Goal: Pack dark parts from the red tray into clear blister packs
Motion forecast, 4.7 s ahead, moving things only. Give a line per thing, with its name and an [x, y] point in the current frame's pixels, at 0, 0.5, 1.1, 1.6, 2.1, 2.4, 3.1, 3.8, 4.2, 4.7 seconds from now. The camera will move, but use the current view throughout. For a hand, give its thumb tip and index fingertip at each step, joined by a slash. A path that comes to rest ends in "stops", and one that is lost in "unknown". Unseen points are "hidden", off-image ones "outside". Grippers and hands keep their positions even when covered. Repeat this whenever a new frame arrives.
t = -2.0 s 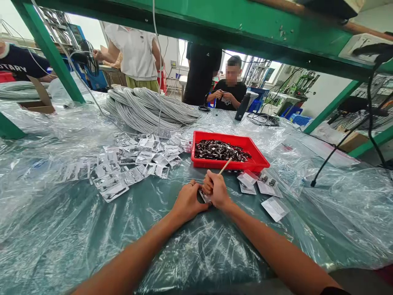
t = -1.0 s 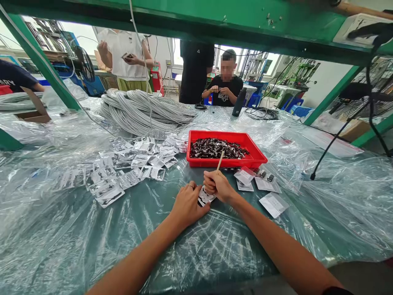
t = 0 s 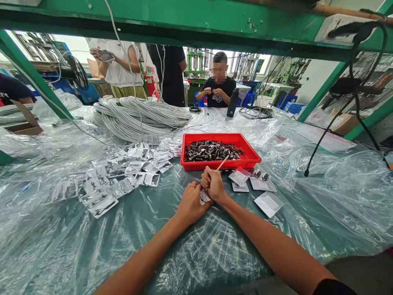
thin wooden stick: [219, 167] [209, 162] [209, 196] [209, 196] [209, 196] [209, 196] [209, 196] [209, 196] [209, 196] [258, 231]
blister pack with white card: [204, 197] [201, 189] [193, 145] [201, 149] [194, 144] [197, 140] [193, 142] [189, 138] hidden hidden
left hand: [210, 201]/[206, 192] [205, 198]/[199, 184] [196, 139]/[191, 138] [201, 145]/[203, 141] [191, 143]/[191, 143] [198, 140]/[197, 140] [190, 143]/[190, 144] [183, 138]/[183, 140] [158, 132]/[157, 128] [245, 184]/[236, 177]
right hand: [206, 166]/[211, 181] [209, 174]/[217, 180] [195, 146]/[190, 140] [205, 144]/[202, 145] [204, 145]/[198, 140] [194, 141]/[194, 142] [207, 146]/[199, 140] [201, 144]/[195, 142] [197, 163]/[196, 166] [267, 235]/[257, 238]

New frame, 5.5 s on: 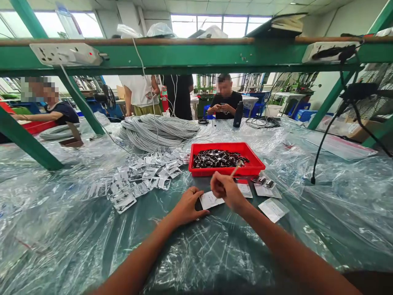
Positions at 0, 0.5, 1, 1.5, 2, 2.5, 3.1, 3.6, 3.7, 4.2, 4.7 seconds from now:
thin wooden stick: [233, 174] [208, 174] [220, 170] [219, 178] [232, 171] [221, 172] [216, 183] stops
blister pack with white card: [211, 200] [202, 201] [208, 197] [209, 200] [212, 196] [210, 198] [195, 182] [205, 149] [205, 152] [203, 148] [204, 151]
left hand: [208, 212]/[206, 194] [207, 207]/[203, 199] [212, 204]/[205, 192] [215, 207]/[206, 197] [217, 201]/[211, 194] [214, 201]/[211, 195] [194, 175]/[194, 176] [207, 144]/[205, 143] [207, 146]/[206, 146] [204, 147]/[200, 148] [205, 148]/[202, 149]
right hand: [214, 171]/[214, 190] [200, 173]/[202, 188] [210, 168]/[213, 181] [203, 181]/[211, 194] [219, 167]/[220, 180] [207, 174]/[212, 187] [218, 186]/[213, 182] [204, 145]/[204, 147] [206, 147]/[207, 149] [204, 151]/[201, 148] [208, 152]/[205, 151]

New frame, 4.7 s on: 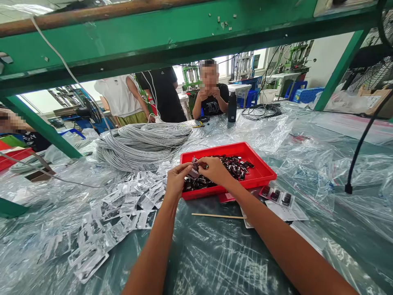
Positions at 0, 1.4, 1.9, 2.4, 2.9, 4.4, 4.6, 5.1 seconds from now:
thin wooden stick: [218, 216] [213, 216] outside [252, 203] [207, 194] [219, 194] [217, 194] [209, 205]
blister pack with white card: [226, 197] [226, 197] [236, 199] [211, 223] [203, 224] [207, 228] [205, 227] [203, 230]
left hand: [194, 166]/[192, 164] [162, 162]/[165, 159] [229, 209]/[231, 205] [212, 237]/[206, 216] [209, 231]/[203, 218] [207, 244]/[201, 221] [210, 237]/[202, 221] [210, 236]/[203, 223]
right hand: [200, 167]/[196, 167] [209, 215]/[208, 220] outside [228, 203]/[229, 229] [190, 200]/[195, 214] [202, 193]/[203, 204] [201, 196]/[207, 212] [190, 208]/[203, 220]

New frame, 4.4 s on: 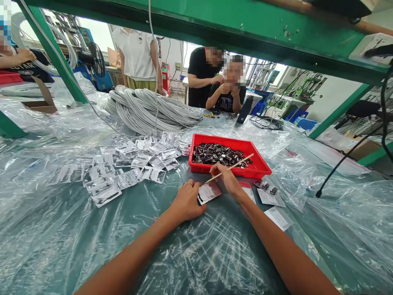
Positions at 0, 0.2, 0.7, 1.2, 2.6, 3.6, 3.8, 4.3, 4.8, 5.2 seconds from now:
thin wooden stick: [229, 168] [227, 169] [217, 175] [222, 174] [216, 172] [221, 193] stops
blister pack with white card: [209, 193] [207, 192] [204, 194] [203, 194] [205, 197] [213, 142] [219, 140] [213, 144] [214, 145] [214, 140]
left hand: [204, 205]/[202, 189] [208, 201]/[202, 189] [208, 201]/[203, 191] [204, 202]/[199, 191] [207, 206]/[203, 192] [216, 137]/[213, 137] [222, 137]/[220, 138] [209, 143]/[212, 138] [217, 141]/[216, 140] [218, 140]/[216, 137]
right hand: [216, 163]/[212, 173] [214, 166]/[212, 181] [203, 172]/[208, 186] [208, 172]/[209, 186] [201, 178]/[211, 190] [213, 141]/[210, 138] [218, 138]/[217, 144] [220, 145]/[216, 137] [220, 146]/[214, 142] [213, 147]/[210, 139]

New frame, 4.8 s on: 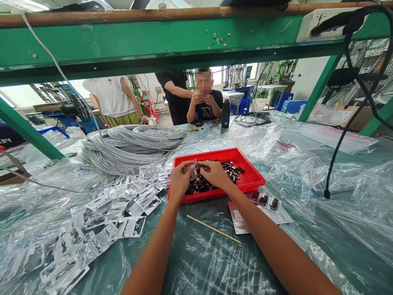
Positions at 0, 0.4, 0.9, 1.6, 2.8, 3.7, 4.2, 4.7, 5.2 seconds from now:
thin wooden stick: [214, 229] [214, 229] [214, 229] outside [239, 202] [227, 212] [228, 209] [243, 198] [225, 187]
blister pack with white card: [238, 220] [238, 220] [238, 220] [246, 221] [222, 234] [213, 234] [216, 238] [222, 234] [213, 230]
left hand: [195, 166]/[195, 163] [196, 165]/[195, 159] [191, 166]/[191, 162] [251, 234]/[250, 210] [227, 250]/[218, 222] [223, 243]/[215, 228] [223, 244]/[215, 230] [228, 246]/[219, 225] [219, 239]/[212, 225]
right hand: [201, 169]/[195, 166] [193, 173]/[189, 164] [197, 172]/[189, 171] outside [219, 192]/[222, 213] [204, 209]/[215, 228] [211, 201]/[215, 219] [223, 189]/[228, 207] [218, 204]/[230, 212]

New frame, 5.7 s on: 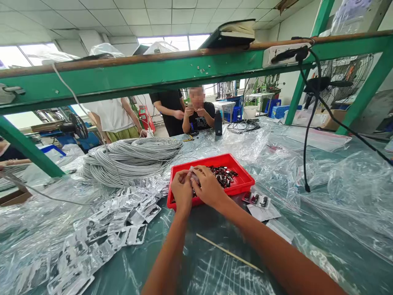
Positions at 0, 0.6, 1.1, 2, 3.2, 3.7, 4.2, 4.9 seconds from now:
left hand: [192, 172]/[190, 173] [201, 175]/[199, 169] [197, 175]/[199, 173] [194, 170]/[193, 171] unknown
right hand: [193, 179]/[188, 171] [204, 172]/[201, 172] [201, 170]/[203, 174] [199, 175]/[194, 169] unknown

